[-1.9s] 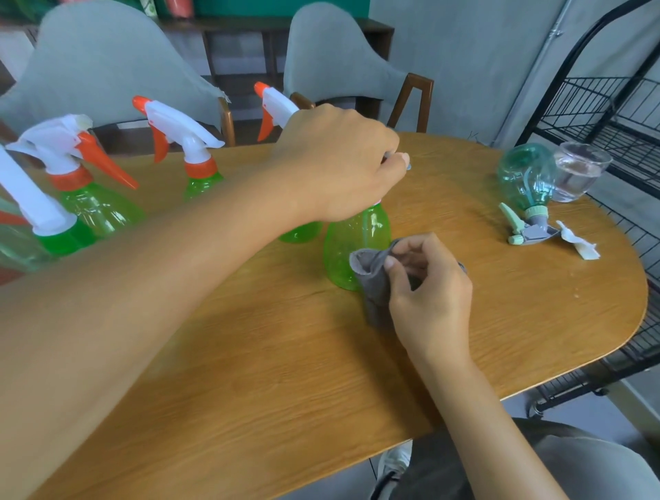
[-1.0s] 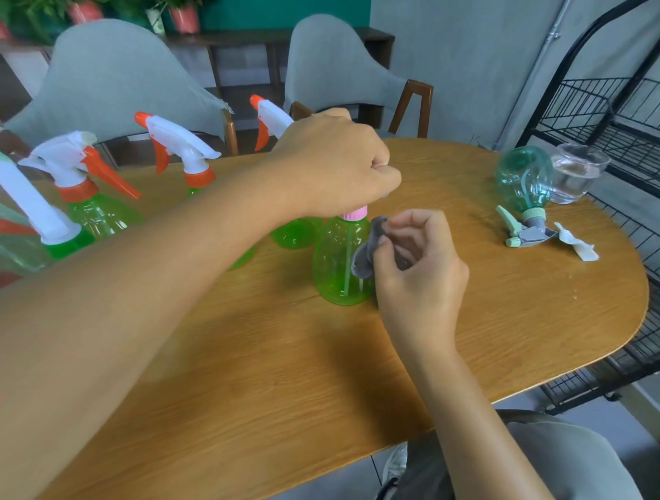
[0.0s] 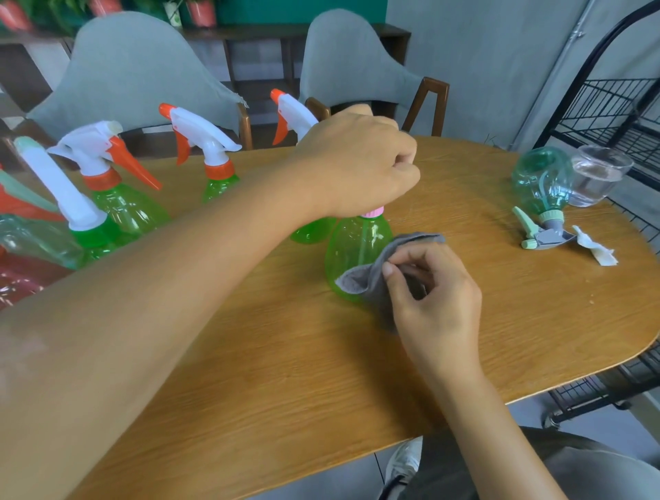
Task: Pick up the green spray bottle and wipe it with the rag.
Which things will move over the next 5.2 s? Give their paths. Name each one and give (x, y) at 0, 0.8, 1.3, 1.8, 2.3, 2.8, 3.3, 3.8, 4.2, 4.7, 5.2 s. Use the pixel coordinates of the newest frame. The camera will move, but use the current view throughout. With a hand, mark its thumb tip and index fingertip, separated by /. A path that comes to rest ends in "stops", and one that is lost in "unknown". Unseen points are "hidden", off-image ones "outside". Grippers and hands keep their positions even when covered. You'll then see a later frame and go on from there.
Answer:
green spray bottle with pink and gray trigger head: (360, 245) (351, 249) (345, 249) (350, 249) (354, 251) (345, 255) (339, 263) (353, 259) (346, 252) stops
gray rag: (379, 276) (383, 260) (370, 266) (377, 289) (387, 290) (371, 284) (372, 285) (384, 294) (376, 286) (361, 287) (369, 291)
left hand: (401, 162)/(388, 185) (385, 159)/(391, 165) (384, 156)/(385, 154) (393, 150)/(385, 162) (391, 179)/(412, 149) (377, 184)/(418, 153) (423, 148)/(404, 151) (443, 130)/(398, 158) (446, 124)/(403, 189) (418, 141)/(399, 180) (423, 138)/(406, 182)
right hand: (390, 267)/(393, 264) (402, 243)/(401, 235) (389, 244)/(387, 228) (381, 275)/(387, 264) (401, 268)/(406, 257) (390, 251)/(403, 239) (384, 243)/(387, 234) (374, 296)/(394, 271) (392, 246)/(412, 223) (378, 259)/(385, 251) (381, 256)/(383, 251)

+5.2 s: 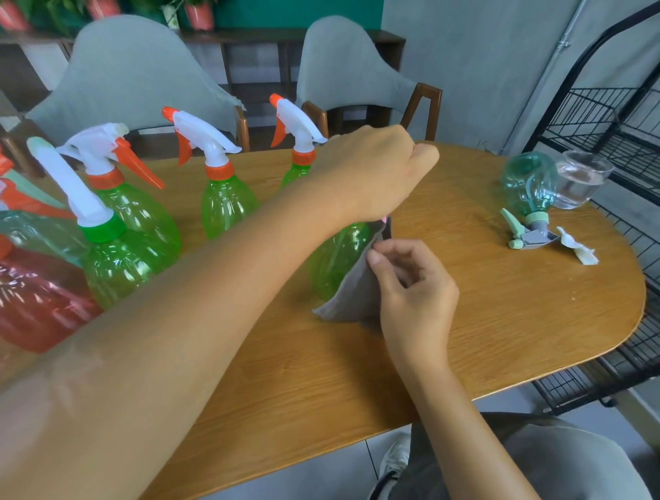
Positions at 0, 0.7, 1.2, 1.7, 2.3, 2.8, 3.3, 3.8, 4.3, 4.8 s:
green spray bottle with pink and gray trigger head: (340, 253) (337, 260) (326, 263) (331, 259) (345, 264) (335, 262) (331, 267) (342, 268) (343, 257) (337, 255)
gray rag: (363, 287) (367, 286) (350, 293) (353, 293) (373, 294) (353, 289) (354, 288) (364, 301) (368, 296) (354, 293)
left hand: (413, 143)/(397, 184) (412, 157)/(414, 164) (402, 166)/(408, 169) (407, 173)/(415, 186) (371, 187)/(399, 189) (355, 191)/(390, 205) (374, 183)/(393, 218) (360, 191)/(398, 210) (347, 177)/(378, 187) (344, 178)/(379, 194)
right hand: (374, 254)/(376, 249) (384, 248)/(413, 231) (357, 252)/(395, 235) (362, 254)/(385, 244) (371, 295)/(381, 271) (370, 246)/(396, 218) (371, 247)/(374, 240) (367, 282)/(373, 280) (383, 260)/(394, 248) (372, 257)/(375, 249)

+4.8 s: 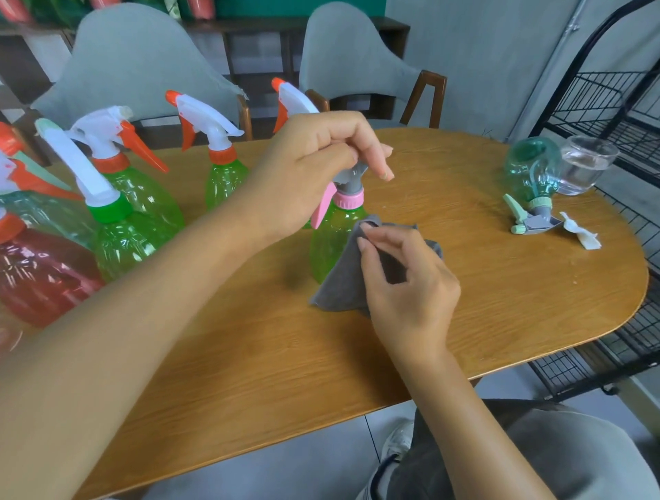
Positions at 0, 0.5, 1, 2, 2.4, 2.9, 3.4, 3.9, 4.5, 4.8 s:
green spray bottle with pink and gray trigger head: (338, 235) (340, 236) (346, 238) (397, 208) (402, 221) (370, 186) (346, 190) (360, 207) (341, 216) (329, 242)
gray rag: (355, 273) (362, 278) (375, 278) (424, 283) (404, 308) (385, 275) (378, 300) (383, 311) (369, 325) (396, 312)
left hand: (345, 158)/(379, 173) (345, 160)/(379, 171) (354, 194)/(347, 157) (423, 250)/(411, 219) (432, 257)/(384, 197) (402, 194)/(362, 183) (362, 171)/(349, 166) (366, 198)/(363, 185) (355, 201)/(340, 188) (341, 229)/(322, 213)
right hand: (373, 238)/(376, 230) (372, 244)/(377, 242) (370, 288)/(385, 263) (490, 246)/(445, 220) (473, 229)/(404, 235) (415, 240)/(395, 227) (411, 248)/(405, 271) (418, 251)/(400, 263) (380, 272)/(367, 289) (430, 248)/(398, 272)

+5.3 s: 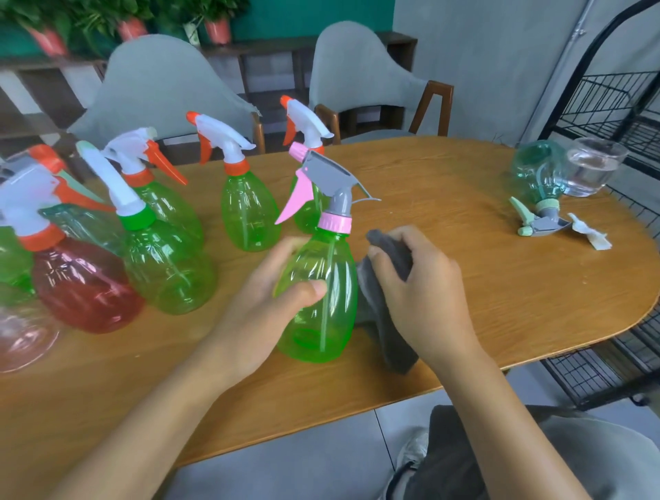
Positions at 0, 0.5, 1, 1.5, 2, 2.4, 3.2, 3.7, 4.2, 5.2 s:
green spray bottle with pink and gray trigger head: (320, 280) (314, 283) (315, 279) (318, 269) (315, 264) (312, 259) (305, 286) (251, 312) (136, 331) (78, 344)
gray rag: (382, 301) (361, 310) (360, 302) (353, 306) (353, 309) (347, 316) (338, 342) (278, 343) (235, 345) (168, 373)
left hand: (324, 290)/(341, 248) (327, 294)/(330, 250) (342, 299)/(331, 239) (338, 296)/(308, 230) (325, 283)/(299, 246) (334, 296)/(294, 237) (298, 347)/(277, 259) (262, 360)/(234, 286) (137, 350)/(133, 290) (49, 364)/(101, 305)
right hand: (374, 250)/(377, 255) (362, 259)/(363, 284) (357, 260)/(372, 246) (366, 263)/(378, 250) (364, 270)/(384, 264) (360, 267)/(382, 265) (343, 283)/(348, 267) (290, 270)/(275, 258) (245, 294)/(225, 274) (169, 309)/(151, 288)

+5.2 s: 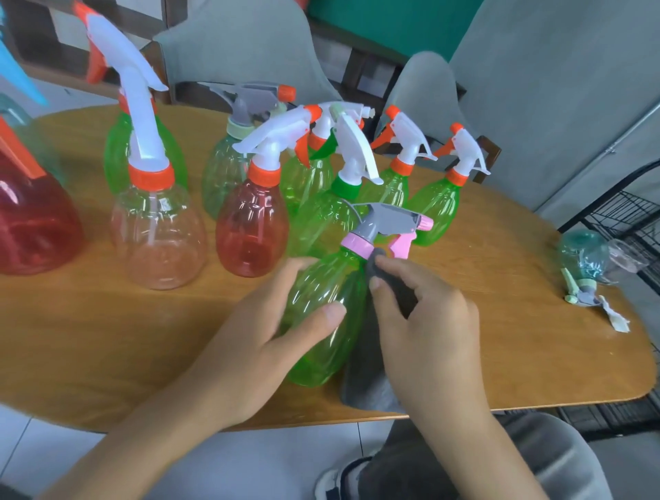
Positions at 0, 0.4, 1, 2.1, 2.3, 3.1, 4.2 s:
green spray bottle with pink and gray trigger head: (330, 294) (328, 302) (318, 295) (316, 292) (322, 294) (312, 296) (329, 301)
gray rag: (372, 340) (378, 335) (367, 337) (362, 334) (391, 299) (360, 330) (363, 349)
left hand: (338, 308)/(329, 261) (341, 313)/(330, 263) (331, 316)/(320, 253) (322, 315)/(316, 252) (331, 319)/(323, 250) (351, 364)/(311, 261) (348, 337)/(331, 264)
right hand: (378, 283)/(370, 260) (376, 269)/(381, 264) (364, 279)/(364, 274) (361, 286)/(358, 275) (407, 243)/(410, 227) (364, 283)/(366, 271) (386, 299)/(382, 292)

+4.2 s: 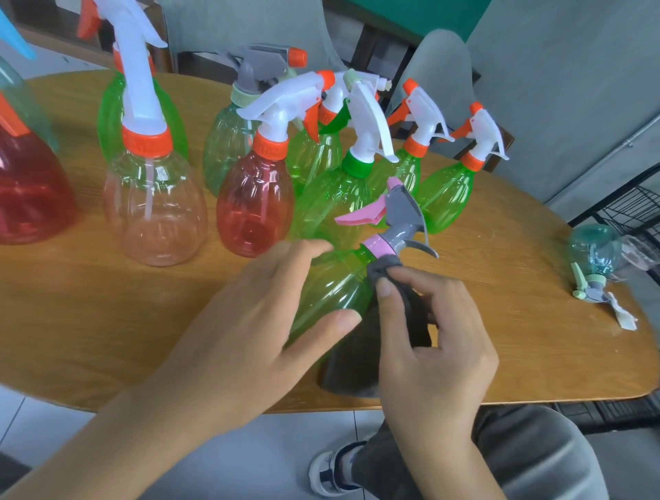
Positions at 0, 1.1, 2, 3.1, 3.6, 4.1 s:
green spray bottle with pink and gray trigger head: (336, 283) (339, 288) (339, 289) (344, 295) (339, 295) (340, 306)
gray rag: (369, 335) (381, 342) (379, 348) (410, 335) (404, 340) (408, 334)
left hand: (357, 322)/(339, 245) (354, 326)/(344, 242) (356, 350)/(334, 253) (353, 350)/(347, 258) (350, 369)/(347, 238) (374, 399)/(358, 251)
right hand: (396, 284)/(392, 277) (404, 282)/(405, 277) (402, 281)/(398, 274) (466, 259)/(420, 255) (432, 289)/(415, 249) (438, 283)/(405, 239)

